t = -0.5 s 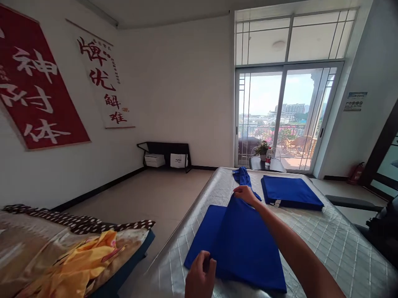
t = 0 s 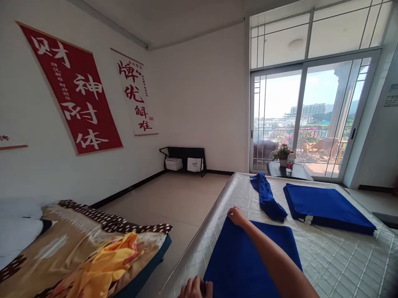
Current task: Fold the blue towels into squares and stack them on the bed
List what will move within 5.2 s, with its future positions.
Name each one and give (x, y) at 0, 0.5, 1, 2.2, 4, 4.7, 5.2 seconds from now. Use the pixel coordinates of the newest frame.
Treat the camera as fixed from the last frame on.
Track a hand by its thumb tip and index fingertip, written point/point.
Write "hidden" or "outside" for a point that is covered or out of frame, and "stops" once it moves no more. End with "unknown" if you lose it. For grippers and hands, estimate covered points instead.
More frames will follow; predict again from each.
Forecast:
blue towel with white tag: (252, 261) (251, 264) (271, 275) hidden outside (344, 248) (308, 274)
right hand: (229, 216)/(226, 216) (232, 214)/(230, 214) (292, 204)/(286, 202) outside outside outside outside

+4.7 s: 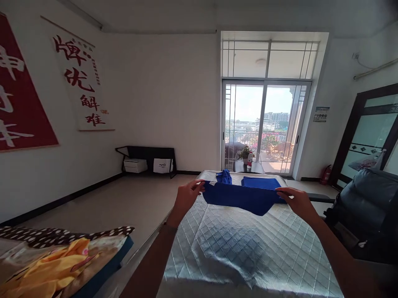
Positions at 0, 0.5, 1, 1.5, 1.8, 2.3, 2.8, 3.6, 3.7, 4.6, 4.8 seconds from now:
blue towel with white tag: (243, 198) (238, 226) stops
left hand: (205, 183)/(205, 182) (207, 243)/(207, 244) (202, 246)/(205, 245) (203, 249)/(206, 248) (201, 250)/(204, 248) (268, 241)/(265, 230) (222, 241)/(215, 230) (217, 242)/(209, 230) (218, 242)/(208, 230) (255, 229)/(249, 220) (235, 225)/(228, 218)
right hand: (282, 190)/(280, 188) (272, 256)/(268, 256) (274, 260)/(267, 260) (264, 243)/(261, 237) (258, 245)/(259, 233) (263, 249)/(259, 235) (260, 246)/(260, 233) (260, 228)/(260, 219) stops

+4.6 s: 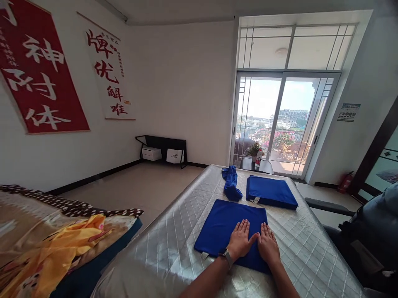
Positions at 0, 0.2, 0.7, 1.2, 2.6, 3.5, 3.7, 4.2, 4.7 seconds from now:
left hand: (255, 234)/(250, 223) (234, 227)/(227, 216) (217, 224)/(211, 215) (215, 225)/(211, 215) (250, 214)/(247, 206) (225, 206)/(221, 200) (225, 207)/(221, 200) (229, 205)/(220, 199) (266, 211)/(267, 210)
right hand: (259, 236)/(262, 225) (259, 235)/(262, 225) (259, 235)/(262, 225) (257, 216)/(260, 209) (257, 217)/(260, 210) (256, 217)/(259, 209) (257, 215)/(260, 209) (256, 215)/(260, 208) (258, 221)/(260, 211)

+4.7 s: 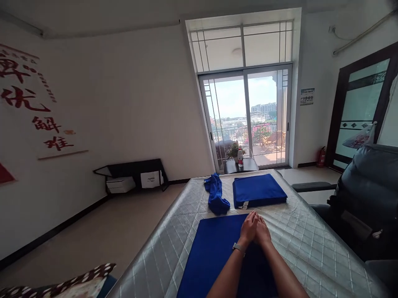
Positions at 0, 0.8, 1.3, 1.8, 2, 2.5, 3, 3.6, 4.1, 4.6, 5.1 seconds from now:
left hand: (257, 215)/(258, 212) (242, 224)/(237, 215) (222, 226)/(215, 217) (213, 226)/(208, 217) (214, 226)/(209, 217) (239, 227)/(235, 214) (250, 228)/(245, 219) (227, 232)/(221, 221) (200, 231)/(195, 223) (248, 241)/(244, 225) (255, 242)/(250, 228)
right hand: (251, 228)/(251, 215) (248, 223)/(251, 213) (248, 222)/(251, 212) (248, 222)/(251, 212) (250, 220)/(252, 211) (248, 228)/(251, 217) (250, 228)/(251, 218) (249, 228)/(251, 217) (250, 228)/(252, 216) (252, 243)/(253, 229) (251, 243)/(253, 228)

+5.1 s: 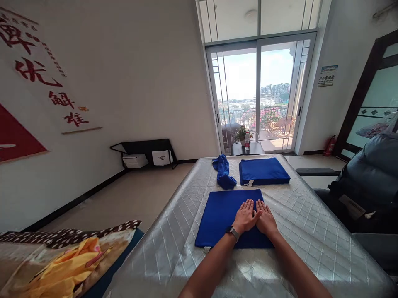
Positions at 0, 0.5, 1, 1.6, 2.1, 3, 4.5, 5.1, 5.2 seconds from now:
left hand: (258, 212)/(254, 202) (252, 213)/(247, 201) (243, 213)/(237, 201) (234, 213)/(229, 201) (226, 213)/(221, 201) (247, 219)/(243, 204) (266, 229)/(260, 214) (259, 230)/(254, 214) (257, 229)/(252, 214)

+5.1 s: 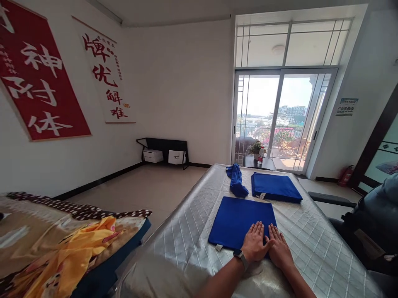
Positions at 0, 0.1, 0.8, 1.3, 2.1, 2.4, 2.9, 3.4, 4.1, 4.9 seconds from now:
left hand: (271, 240)/(265, 226) (269, 239)/(263, 224) (251, 237)/(244, 221) (239, 232)/(232, 219) (214, 219)/(213, 215) (215, 222)/(218, 219) (276, 223)/(275, 214) (271, 223)/(266, 214) (267, 222)/(263, 212) (263, 218)/(256, 210)
right hand: (267, 240)/(268, 228) (267, 240)/(268, 228) (267, 239)/(269, 227) (267, 239)/(269, 227) (275, 225)/(274, 215) (266, 218)/(268, 210) (268, 227)/(265, 216) (266, 224)/(266, 215) stops

